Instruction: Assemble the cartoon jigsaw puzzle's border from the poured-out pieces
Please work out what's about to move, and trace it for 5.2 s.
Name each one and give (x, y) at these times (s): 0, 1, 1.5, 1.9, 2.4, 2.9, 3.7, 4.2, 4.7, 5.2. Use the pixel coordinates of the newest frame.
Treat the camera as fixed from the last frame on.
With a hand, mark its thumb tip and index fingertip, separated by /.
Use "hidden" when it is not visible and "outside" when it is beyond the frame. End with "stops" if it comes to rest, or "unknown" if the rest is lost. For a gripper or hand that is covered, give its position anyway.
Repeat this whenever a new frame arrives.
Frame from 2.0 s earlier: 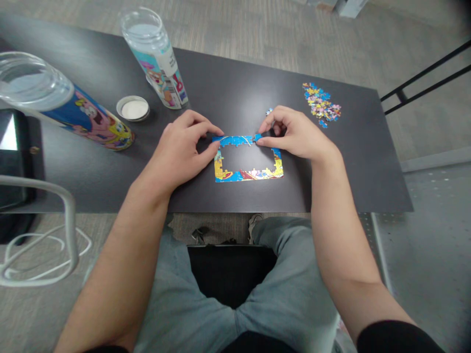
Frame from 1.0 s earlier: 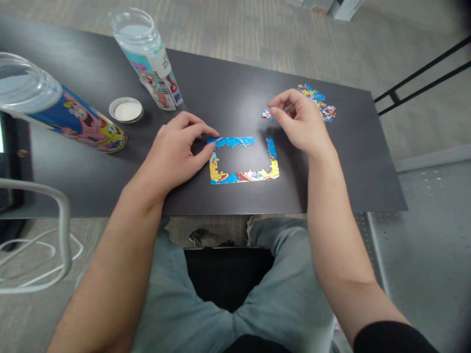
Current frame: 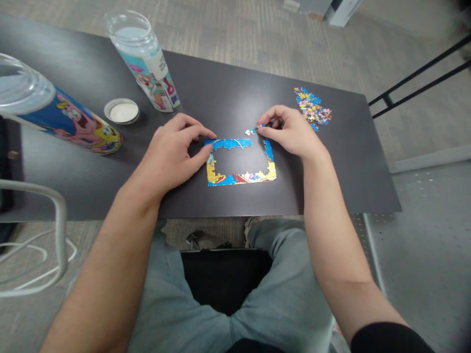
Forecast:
blue edge piece with white flower: (250, 131) (251, 135) (254, 134) (254, 143) stops
right hand: (253, 133)/(259, 126) (245, 140)/(257, 133) (248, 134)/(257, 129) (247, 145)/(254, 136) (248, 146)/(253, 134) (253, 138)/(257, 129) (252, 143)/(264, 131) (251, 148)/(261, 129) (256, 142)/(263, 126) (254, 146)/(262, 134)

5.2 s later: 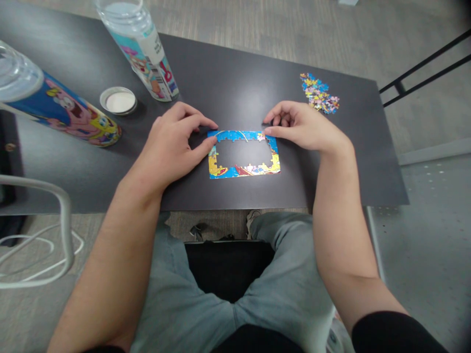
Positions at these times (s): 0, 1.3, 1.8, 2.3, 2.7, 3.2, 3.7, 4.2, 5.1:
blue puzzle piece: hidden (319, 117) (301, 153) stops
pile of loose puzzle pieces: (319, 94) (319, 94) (313, 88) (303, 90) (294, 117) (292, 120) (298, 127) (306, 132) (306, 132)
left hand: (217, 141)/(218, 133) (209, 133)/(210, 127) (212, 131)/(212, 127) (216, 127)/(218, 132) (216, 128)/(217, 134) (214, 124)/(217, 131) (205, 117)/(206, 125) (265, 115)/(268, 102) (289, 133)/(291, 124)
right hand: (256, 137)/(265, 125) (306, 125)/(311, 124) (311, 94)/(323, 82) (285, 101)/(283, 83) (313, 88)/(310, 78) (290, 114)/(286, 99) (302, 82)/(292, 85) (299, 71)/(295, 85) (304, 63)/(291, 82)

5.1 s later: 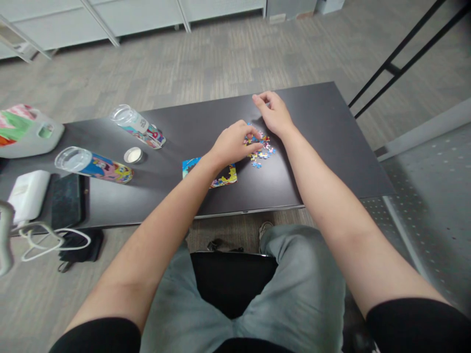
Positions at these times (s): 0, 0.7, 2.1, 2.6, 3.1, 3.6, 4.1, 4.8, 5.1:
pink and white puzzle piece: hidden hidden (270, 147) (219, 148) (209, 171) (221, 164) stops
left hand: (256, 148)/(258, 140) (264, 149)/(266, 145) (263, 152)/(267, 145) (218, 149)/(222, 146) (209, 169)/(208, 170) (217, 165)/(219, 165) (214, 163)/(215, 164) (219, 167)/(220, 166) (219, 166)/(219, 166)
right hand: (247, 97)/(252, 107) (250, 93)/(251, 106) (251, 91)/(255, 104) (251, 96)/(257, 105) (253, 104)/(254, 109) (252, 111)/(252, 112) (251, 113)/(251, 112) (255, 119)/(256, 118) (253, 121)/(253, 120)

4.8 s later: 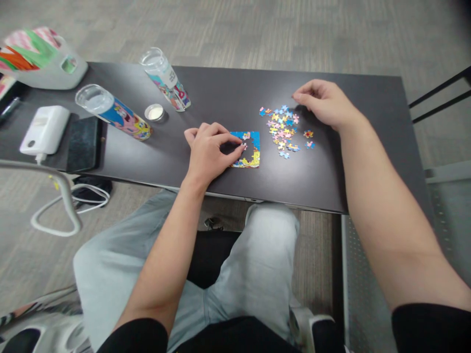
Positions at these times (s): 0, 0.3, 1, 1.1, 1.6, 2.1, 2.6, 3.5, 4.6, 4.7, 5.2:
yellow puzzle piece: hidden hidden hidden hidden hidden hidden (283, 140) (253, 148) (253, 155) stops
left hand: (241, 145)/(241, 144) (241, 144)/(240, 144) (241, 141)/(248, 139) (244, 145)/(251, 145) (217, 99)/(221, 114) (238, 80)/(228, 97) (237, 73)/(230, 96) (237, 85)/(238, 97) stops
right hand: (293, 101)/(295, 99) (289, 103)/(290, 101) (289, 103)/(292, 101) (283, 104)/(291, 101) (278, 132)/(284, 123) (272, 152)/(285, 145) (275, 149)/(282, 142) (243, 147)/(250, 144) (246, 156)/(250, 150) (246, 159)/(252, 152) (262, 123)/(276, 121)

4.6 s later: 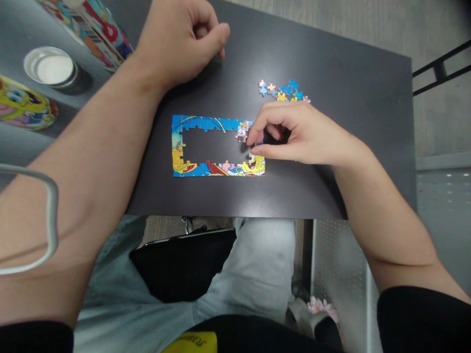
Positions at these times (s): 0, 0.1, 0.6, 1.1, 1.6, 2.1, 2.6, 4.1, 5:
yellow puzzle piece: hidden hidden (278, 120) (277, 117) (269, 120) (258, 138) (244, 158) stops
right hand: (245, 161)/(248, 149) (245, 164)/(250, 152) (271, 112)/(286, 109) (273, 132)/(285, 122) (263, 133)/(278, 122) (254, 138)/(258, 128) (244, 158)/(239, 150) (278, 141)/(292, 131) (276, 140)/(279, 136)

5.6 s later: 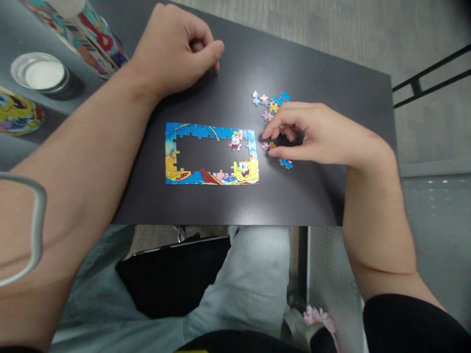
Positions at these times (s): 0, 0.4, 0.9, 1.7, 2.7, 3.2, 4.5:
pink and yellow puzzle piece: (266, 146) (268, 145) (266, 145) (255, 151) (230, 167) stops
right hand: (265, 160)/(267, 147) (268, 153)/(267, 148) (265, 157)/(265, 148) (247, 162)/(256, 145) (224, 171)/(228, 165) (225, 172)/(230, 167) (228, 175)/(233, 162)

